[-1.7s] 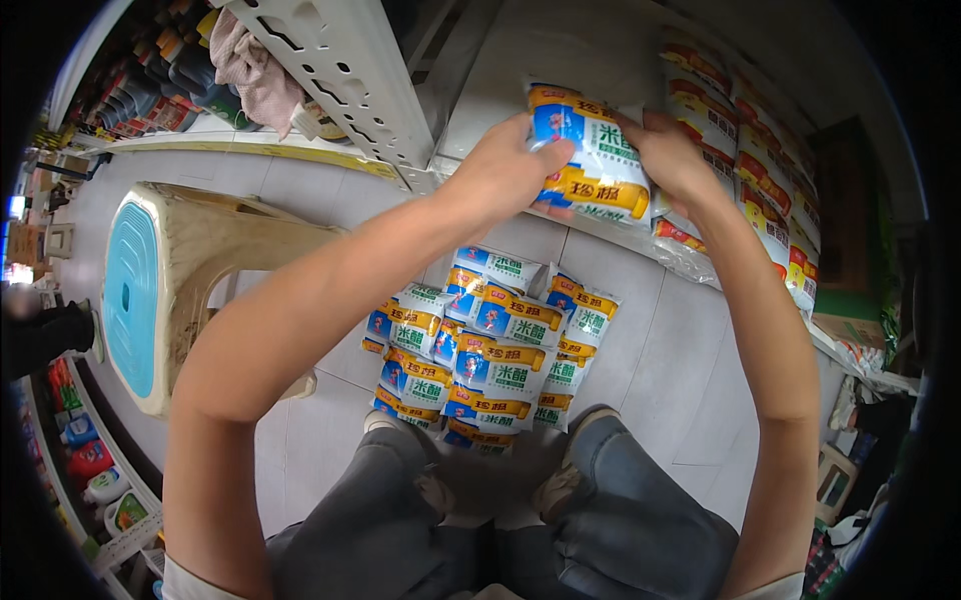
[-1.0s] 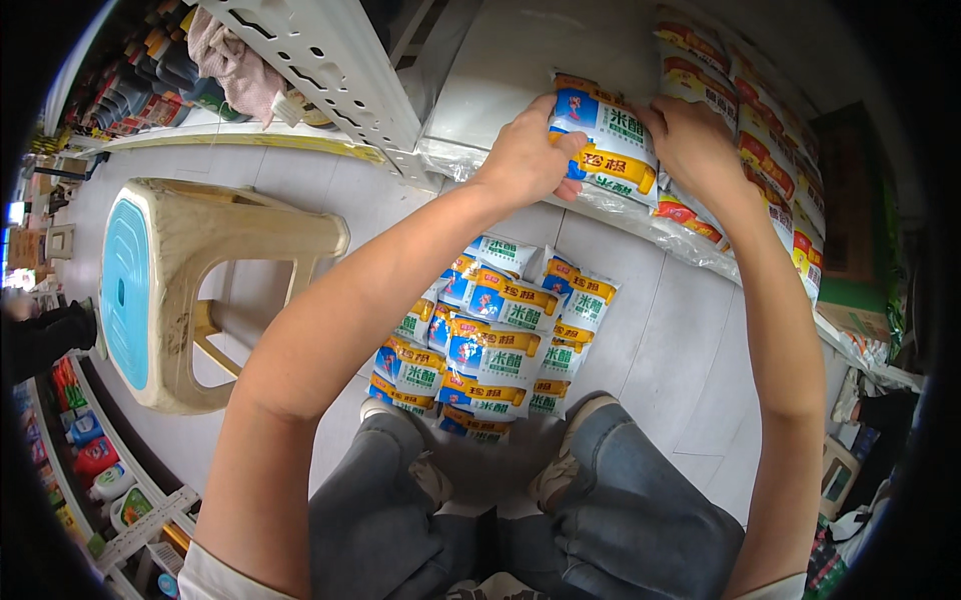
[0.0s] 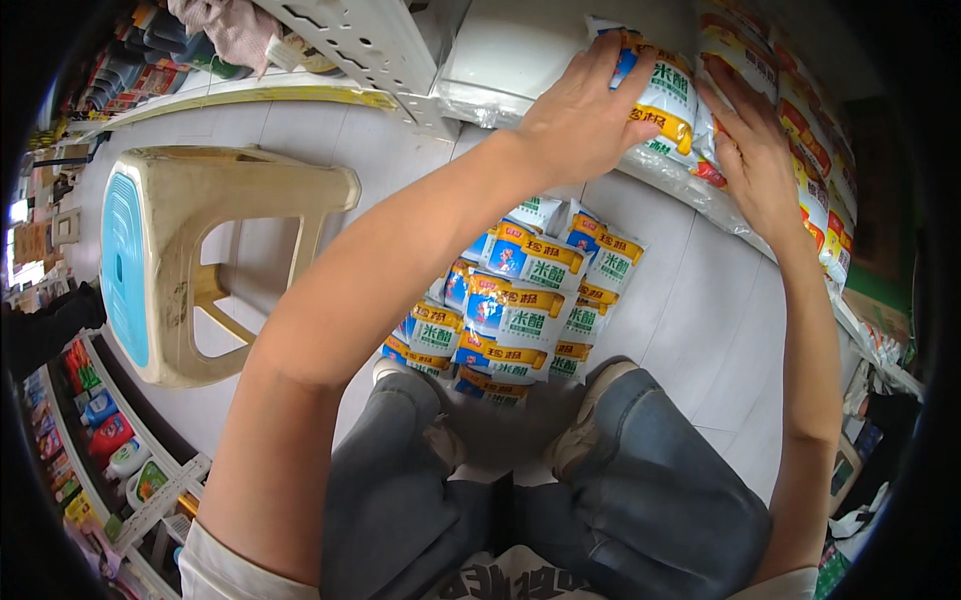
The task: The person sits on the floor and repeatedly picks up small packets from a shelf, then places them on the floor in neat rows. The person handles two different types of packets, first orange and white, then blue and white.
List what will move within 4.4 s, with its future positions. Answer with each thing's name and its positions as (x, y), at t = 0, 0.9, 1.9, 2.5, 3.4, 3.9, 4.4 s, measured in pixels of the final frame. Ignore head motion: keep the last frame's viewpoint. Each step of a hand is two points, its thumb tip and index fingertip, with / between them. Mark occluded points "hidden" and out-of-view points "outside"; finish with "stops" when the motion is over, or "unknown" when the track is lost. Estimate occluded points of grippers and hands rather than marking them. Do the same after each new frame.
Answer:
blue and white rice vinegar packet: (510, 322) (511, 327) (532, 284) (544, 276) (510, 57) stops
left hand: (655, 127)/(651, 57) (482, 294)/(468, 298) (469, 239)/(467, 256) (472, 250)/(475, 252) (448, 218)/(474, 215) (455, 228)/(465, 229) (460, 242)/(466, 246)
right hand: (732, 135)/(708, 86) (579, 312)/(582, 308) (596, 238)/(551, 250) (593, 232)/(564, 247) (541, 16)/(547, 42) (573, 223)/(589, 225) (558, 265)/(572, 256)

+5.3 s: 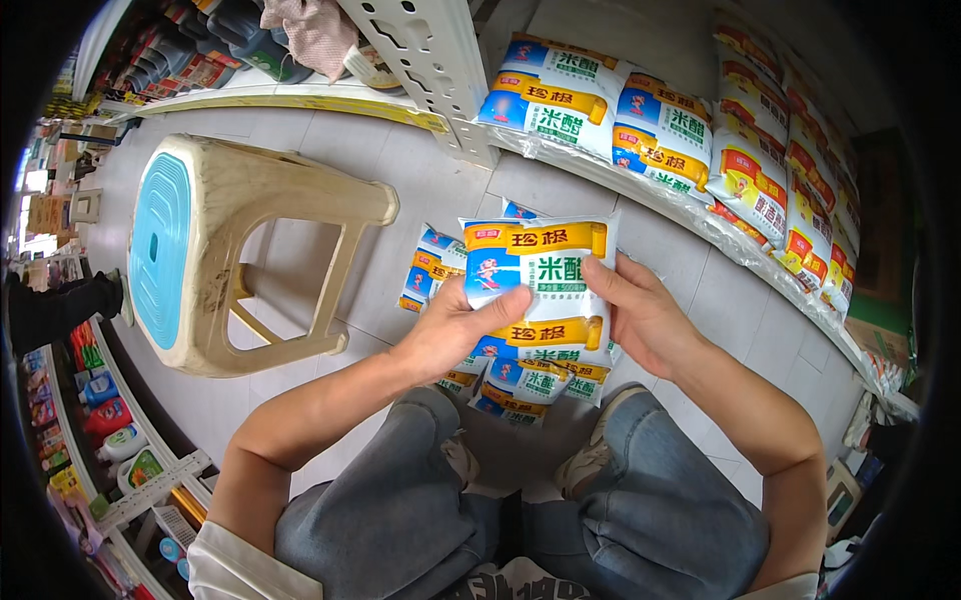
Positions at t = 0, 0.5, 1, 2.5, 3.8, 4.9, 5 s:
blue and white rice vinegar packet: (536, 280) (546, 286) (570, 283) (660, 41) (670, 55) stops
blue and white rice vinegar packet: (620, 286) (620, 286) (620, 286) (620, 286) (585, 318) (551, 314) (556, 313)
left hand: (521, 286)/(540, 283) (489, 249)/(535, 278) (528, 275)/(550, 269) (536, 299)/(556, 290) (542, 324)/(548, 273) (525, 282)/(547, 282) (532, 284)/(553, 276)
right hand: (593, 246)/(569, 256) (603, 244)/(573, 257) (610, 245)/(588, 259) (652, 57)/(679, 34) (612, 316)/(637, 312) (578, 284)/(555, 288) (587, 275)/(563, 283)

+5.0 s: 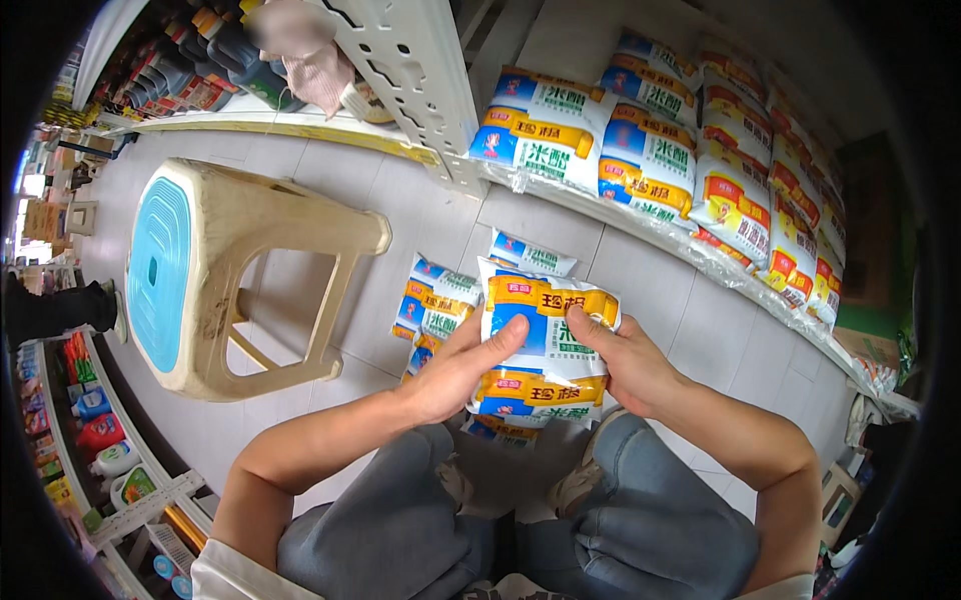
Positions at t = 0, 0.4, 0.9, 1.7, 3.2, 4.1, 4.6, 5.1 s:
blue and white rice vinegar packet: (544, 342) (615, 175) (573, 46) hidden (571, 53) stops
blue and white rice vinegar packet: (510, 409) (510, 409) (510, 409) (510, 409) (528, 329) (559, 317) (684, 33) (655, 26)
left hand: (520, 316)/(540, 306) (510, 315)/(528, 273) (499, 318)/(523, 276) (470, 282)/(485, 280) (502, 316)/(526, 298) (530, 343)/(538, 304) (518, 353)/(533, 301) (481, 358)/(496, 326)
right hand: (572, 305)/(550, 312) (654, 120)/(638, 146) (596, 10)/(604, 25) (575, 352)/(582, 346) (607, 263)/(564, 277) (580, 296)/(559, 300) (712, 30)/(717, 49) (680, 25)/(694, 22)

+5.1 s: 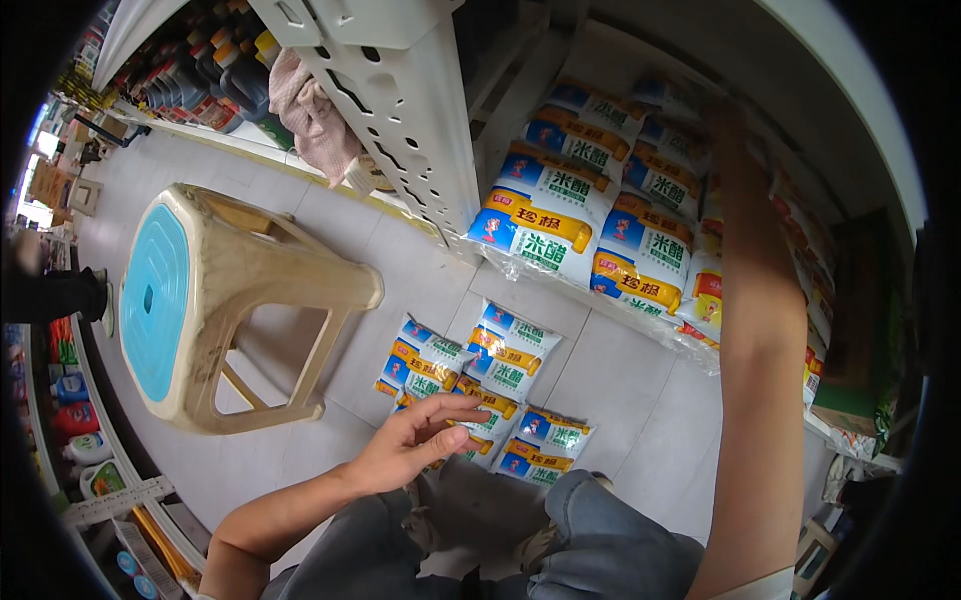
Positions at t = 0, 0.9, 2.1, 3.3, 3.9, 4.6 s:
blue and white rice vinegar packet: (671, 99) hidden (689, 116) hidden hidden hidden
blue and white rice vinegar packet: hidden (426, 440) (510, 444) (609, 312) (636, 72) hidden
left hand: (461, 431)/(478, 399) (439, 418)/(445, 411) (479, 384)/(490, 353) (456, 352)/(469, 308) (416, 373)/(431, 353) (436, 400)/(442, 383)
right hand: (695, 98)/(709, 95) (550, 447)/(557, 439) (521, 447)/(508, 417) (641, 291)/(621, 290) (653, 58)/(654, 57) (595, 198)/(594, 183)

